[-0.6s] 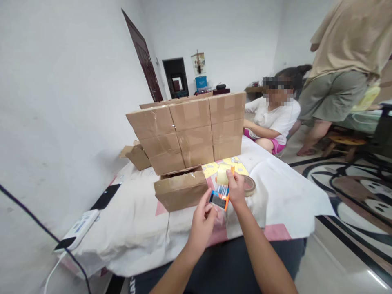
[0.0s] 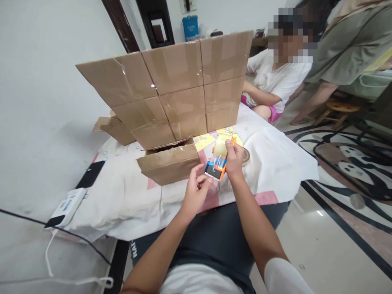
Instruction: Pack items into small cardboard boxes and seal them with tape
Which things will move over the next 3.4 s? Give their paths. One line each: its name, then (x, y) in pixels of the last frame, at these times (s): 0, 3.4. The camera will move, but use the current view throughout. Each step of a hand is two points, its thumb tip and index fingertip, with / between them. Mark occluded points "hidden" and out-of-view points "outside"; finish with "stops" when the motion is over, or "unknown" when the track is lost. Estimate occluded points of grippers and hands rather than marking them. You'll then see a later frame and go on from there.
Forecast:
left hand: (213, 178)/(205, 166) (214, 183)/(201, 174)

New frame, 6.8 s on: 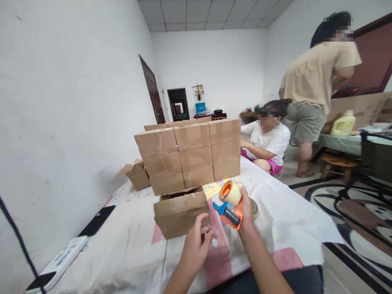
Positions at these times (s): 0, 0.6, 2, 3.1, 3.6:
orange and blue tape dispenser: hidden (219, 207) (210, 212) stops
left hand: (213, 229)/(210, 216) (182, 221)/(181, 226) (175, 213)/(171, 193) (174, 219)/(175, 204) (175, 219)/(178, 207)

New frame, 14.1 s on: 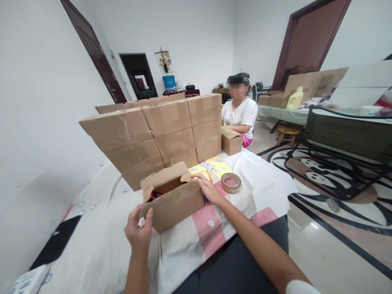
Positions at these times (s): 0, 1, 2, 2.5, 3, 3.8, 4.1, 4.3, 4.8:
orange and blue tape dispenser: (208, 180) (208, 180) (208, 180) (212, 186) (236, 181) (237, 189) (232, 191) (234, 188) (241, 185)
small cardboard box: (173, 199) (177, 203) (181, 198) (180, 196) (187, 197) stops
left hand: (150, 210)/(143, 203) (164, 196)/(167, 192) (193, 196)/(188, 185) (191, 195)/(187, 185) (200, 191)/(197, 181) (208, 193)/(205, 190) (207, 205)/(208, 208) (214, 205)/(215, 205) (225, 205)/(216, 195)
right hand: (197, 180)/(188, 182) (194, 178)/(189, 174) (221, 181)/(223, 180) (202, 178)/(205, 181) (225, 168)/(218, 171) (218, 185)/(207, 182) (216, 188)/(205, 188) (219, 187)/(207, 185) (229, 174)/(220, 177)

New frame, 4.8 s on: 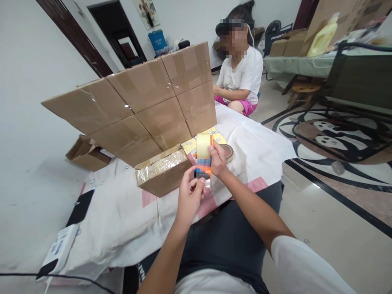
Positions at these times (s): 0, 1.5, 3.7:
left hand: (205, 176)/(198, 167) (200, 182)/(187, 167) (205, 185)/(190, 169)

